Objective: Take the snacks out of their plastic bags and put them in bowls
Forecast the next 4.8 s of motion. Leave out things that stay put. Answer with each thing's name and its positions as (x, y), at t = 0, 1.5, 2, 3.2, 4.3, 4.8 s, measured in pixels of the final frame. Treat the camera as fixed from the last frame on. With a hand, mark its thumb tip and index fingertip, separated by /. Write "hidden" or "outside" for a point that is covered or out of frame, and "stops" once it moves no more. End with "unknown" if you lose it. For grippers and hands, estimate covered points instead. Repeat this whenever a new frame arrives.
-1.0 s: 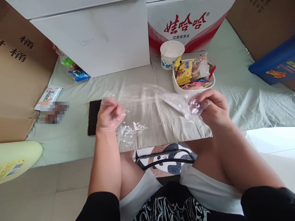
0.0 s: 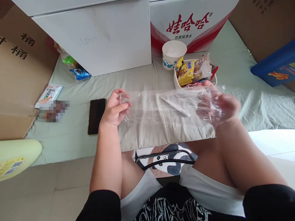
clear plastic wrap: (166, 107) (160, 118) (162, 126) (159, 120) (161, 115) (166, 103)
left hand: (130, 106)/(124, 92) (162, 113)/(157, 98) (157, 108)/(155, 105) (145, 101)/(146, 105) (145, 105)/(148, 111) (144, 99)/(139, 97)
right hand: (212, 89)/(200, 90) (167, 109)/(167, 109) (167, 107)/(169, 105) (177, 101)/(173, 109) (180, 97)/(174, 112) (172, 103)/(175, 104)

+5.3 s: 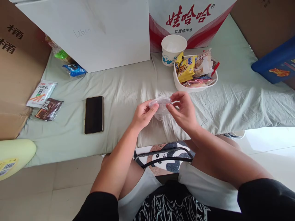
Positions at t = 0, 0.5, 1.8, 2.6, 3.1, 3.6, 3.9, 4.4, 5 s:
white paper cup with blue print: (174, 49) (174, 49) (174, 49) (174, 49) (174, 49) (180, 44) (186, 39) (207, 35) (259, 13)
white bowl full of snacks: (195, 72) (195, 72) (195, 72) (195, 72) (202, 71) (225, 69) (236, 59) (235, 70) (240, 67)
left hand: (161, 104)/(160, 108) (166, 115)/(161, 113) unknown
right hand: (164, 105)/(170, 98) (162, 107)/(165, 104) (208, 75)/(204, 80) (216, 79)/(216, 76) (211, 81)/(208, 77) (235, 80)/(233, 76) (239, 73)/(240, 71) (244, 84)/(242, 79) (248, 80)/(246, 77)

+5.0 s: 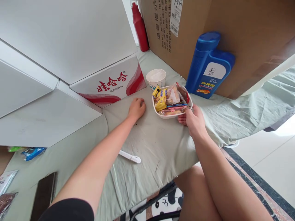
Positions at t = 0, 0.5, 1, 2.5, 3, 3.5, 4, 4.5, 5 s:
white bowl full of snacks: (172, 101) (164, 83) (153, 66) hidden hidden hidden hidden hidden hidden
white paper cup with blue print: hidden hidden hidden outside (8, 157) outside (11, 198) (10, 193) (10, 193)
left hand: (143, 102)/(145, 98) (143, 108)/(145, 103) (144, 109)/(147, 105) outside outside outside outside outside outside
right hand: (185, 109)/(184, 106) (174, 88)/(175, 86) (152, 77)/(153, 75) outside (14, 156)/(10, 152) outside (29, 191)/(39, 182) (43, 150)/(37, 144) (58, 140)/(55, 134)

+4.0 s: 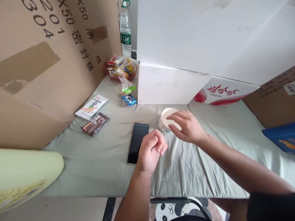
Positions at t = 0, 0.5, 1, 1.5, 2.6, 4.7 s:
white paper cup with blue print: (169, 120) (178, 117) (178, 117) (178, 117) hidden (196, 125)
pink translucent bowl: (122, 70) (122, 70) (122, 70) (122, 70) (121, 73) (292, 118)
left hand: (159, 135)/(158, 146) (163, 130)/(161, 141) (160, 130)/(158, 141) (163, 133)/(160, 142) (141, 131)/(145, 141) (191, 138)/(181, 138)
right hand: (168, 123)/(164, 120) (150, 95)/(143, 87) (156, 96)/(150, 89) (167, 95)/(163, 89) (120, 80)/(121, 81) (279, 151)/(289, 155)

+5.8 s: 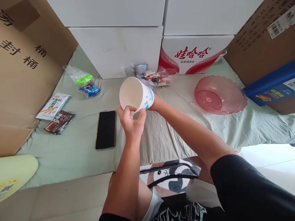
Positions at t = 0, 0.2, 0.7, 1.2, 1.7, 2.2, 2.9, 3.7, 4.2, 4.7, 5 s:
white paper cup with blue print: (136, 95) (143, 94) (175, 95) stops
white utility knife: hidden hidden (181, 115) (182, 119) (183, 114) (182, 114) (186, 115) (209, 119) stops
clear plastic wrap: hidden hidden (131, 94) (128, 101) (167, 121) (161, 114) (162, 119) (164, 118) (174, 125) (172, 131) (170, 128)
blue and yellow snack packet pair: hidden (121, 97) (121, 97) (121, 103) (163, 121) (157, 115) (159, 120) (163, 118) (173, 123) (177, 123) (180, 120)
left hand: (142, 109)/(136, 114) (148, 110)/(143, 113) (152, 107)/(148, 99) (126, 107)/(114, 100) (166, 120)/(158, 109) (160, 115)/(152, 109) (156, 117)/(148, 109) (155, 120)/(151, 108) (159, 127)/(155, 122) (166, 121)/(158, 124) (156, 115)/(152, 119)

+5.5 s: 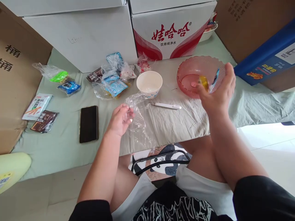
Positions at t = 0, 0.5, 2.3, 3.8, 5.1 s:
clear plastic wrap: (138, 120) (150, 124) (146, 113) (141, 114) (154, 116)
blue and yellow snack packet pair: (209, 82) (196, 83) stops
left hand: (130, 107)/(126, 111) (121, 108)/(129, 116) (115, 103)/(117, 108) (121, 103)/(116, 104) (144, 112)/(143, 110)
right hand: (198, 85)/(215, 67) (154, 111)/(152, 110) (178, 98)/(171, 106) (168, 120)/(164, 121) (161, 111)/(164, 114)

